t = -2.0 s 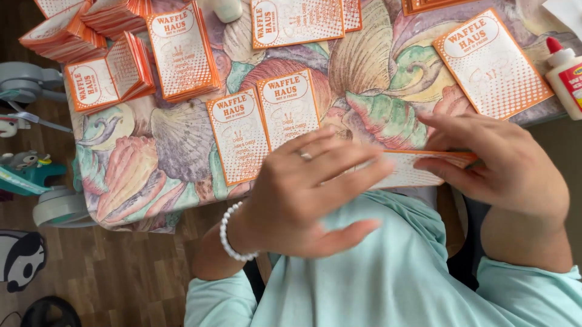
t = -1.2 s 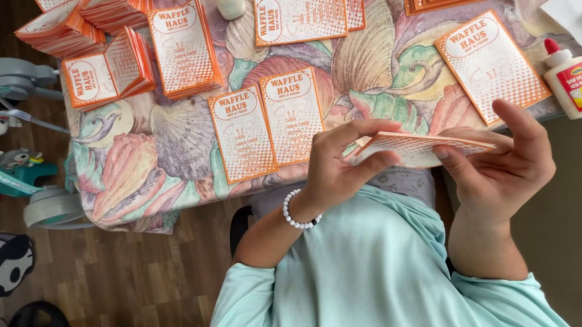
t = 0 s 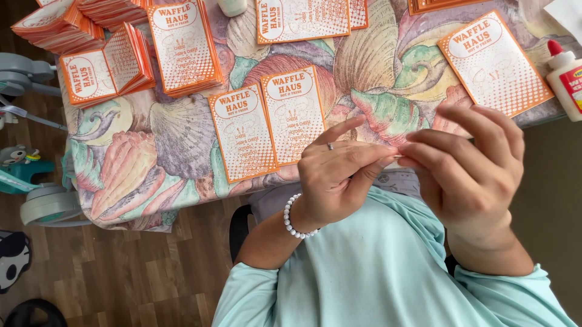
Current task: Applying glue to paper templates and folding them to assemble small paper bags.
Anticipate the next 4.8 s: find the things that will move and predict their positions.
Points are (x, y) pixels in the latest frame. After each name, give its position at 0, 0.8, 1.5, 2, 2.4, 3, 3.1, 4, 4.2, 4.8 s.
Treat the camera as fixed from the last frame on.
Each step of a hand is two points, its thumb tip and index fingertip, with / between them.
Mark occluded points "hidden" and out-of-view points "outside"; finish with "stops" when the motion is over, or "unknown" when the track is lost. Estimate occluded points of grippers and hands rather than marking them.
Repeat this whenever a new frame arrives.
orange and white Waffle Haus paper bag: (400, 158) (377, 149) (383, 152) (385, 154) (383, 155) (368, 152) (374, 151) (409, 141) (408, 139) (404, 136)
left hand: (387, 159)/(393, 151) (335, 149)/(337, 145) (340, 146)/(342, 140) (340, 148)/(344, 141) (331, 145)/(336, 140) (345, 146)/(349, 142) (345, 145)/(348, 143) (347, 131)/(349, 124) (332, 127)/(334, 121) (330, 123)/(331, 119)
right hand: (405, 158)/(407, 147) (403, 133)/(458, 84) (420, 127)/(481, 86) (430, 129)/(485, 90) (462, 122)/(508, 71) (400, 118)/(402, 124) (420, 114)/(422, 118) unknown

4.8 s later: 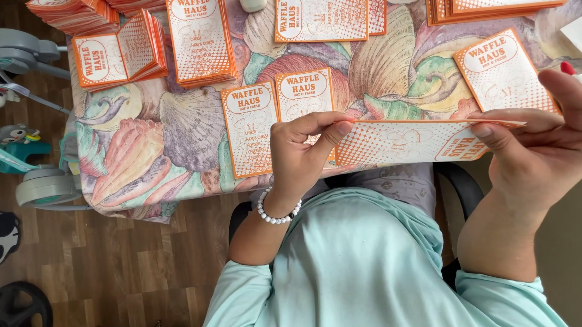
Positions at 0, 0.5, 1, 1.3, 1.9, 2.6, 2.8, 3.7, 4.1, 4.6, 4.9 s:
orange and white Waffle Haus paper bag: (420, 142) (419, 141) (384, 150) (417, 143) (413, 145) (407, 143) (377, 140) (404, 132) (413, 138) (373, 136) (413, 105)
left hand: (347, 123)/(349, 118) (348, 126)/(350, 122) (370, 135)/(372, 129) (350, 132)/(350, 130) (345, 134)/(345, 131) (354, 126)/(353, 124) (359, 128)/(358, 127) (354, 112)/(356, 112) (366, 128)/(363, 127) (317, 129)/(316, 127) (341, 137)/(340, 131)
right hand: (477, 125)/(541, 83) (485, 118)/(541, 75) (387, 125)/(397, 133) (499, 111)/(490, 113) (479, 122)/(538, 93) (466, 108)/(481, 78) (377, 133)/(386, 111) (451, 117)/(473, 88) (467, 97)/(479, 76) (534, 116)/(514, 120) (439, 142)/(440, 103)

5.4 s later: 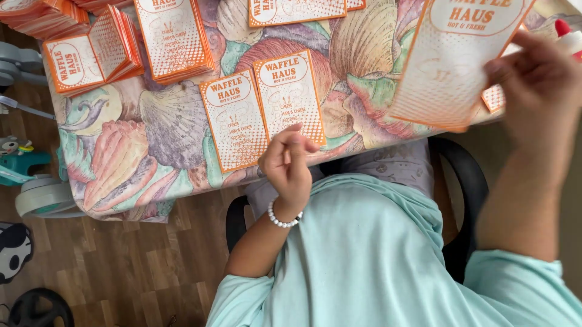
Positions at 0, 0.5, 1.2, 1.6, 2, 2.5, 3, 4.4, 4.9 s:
orange and white Waffle Haus paper bag: (459, 56) (494, 44) (499, 38) (499, 35) (502, 43) (497, 42) (498, 59) stops
orange and white Waffle Haus bag template: (289, 95) (289, 95) (289, 95) (289, 95) (289, 95) (289, 95) (296, 106) (367, 84) (367, 84)
left hand: (296, 136)/(305, 137) (303, 142)/(300, 141) (339, 141)/(336, 132) (470, 92)/(479, 50) (456, 67)/(449, 26) (337, 129)/(334, 100) (324, 147)/(325, 145) (338, 182)/(328, 145) (337, 182)/(331, 143)
right hand: (489, 63)/(505, 32) (547, 6)/(546, 14) (476, 72)/(471, 70) (473, 75)/(470, 69) (471, 76)/(468, 67) (470, 77)/(480, 79) (408, 114)/(417, 111) unknown

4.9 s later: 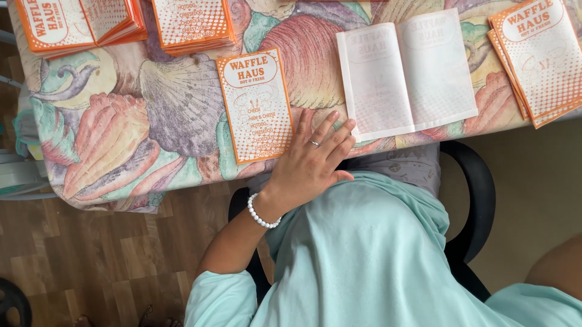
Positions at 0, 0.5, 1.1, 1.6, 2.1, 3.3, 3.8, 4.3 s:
white glue bottle with red cap: hidden (542, 130) (419, 112) (414, 117) (414, 119) (509, 109) (533, 107) (506, 104)

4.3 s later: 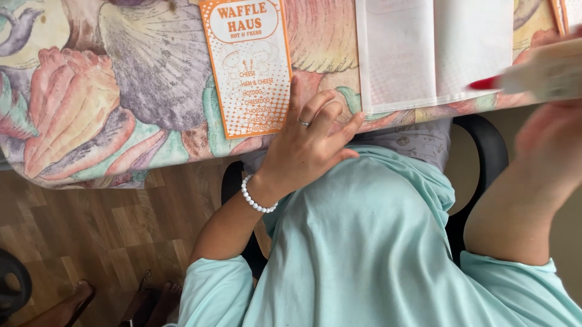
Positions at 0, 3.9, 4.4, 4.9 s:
orange and white Waffle Haus bag template: (435, 45) (435, 45) (436, 36) (561, 147)
white glue bottle with red cap: (546, 73) hidden outside outside
left hand: (358, 157)/(363, 116) (394, 123)/(394, 76) outside (482, 116)/(562, 128)

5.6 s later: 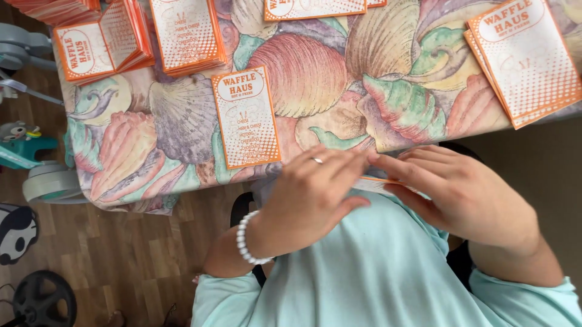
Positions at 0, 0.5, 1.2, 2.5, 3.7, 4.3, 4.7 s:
orange and white Waffle Haus bag template: (375, 183) (397, 168) (402, 169) (367, 167) (387, 152) (408, 144) (413, 147)
left hand: (370, 207)/(370, 153) (372, 178)/(366, 149) (355, 163)/(356, 159) (331, 155)/(332, 151) (360, 136)/(358, 131) (330, 139)/(327, 133) (330, 143)/(329, 138)
right hand: (386, 189)/(371, 154) (414, 169)/(461, 115) (441, 165)/(511, 115) (440, 176)/(470, 98) (400, 156)/(400, 99) (474, 123)/(539, 72) (490, 120)/(550, 82)

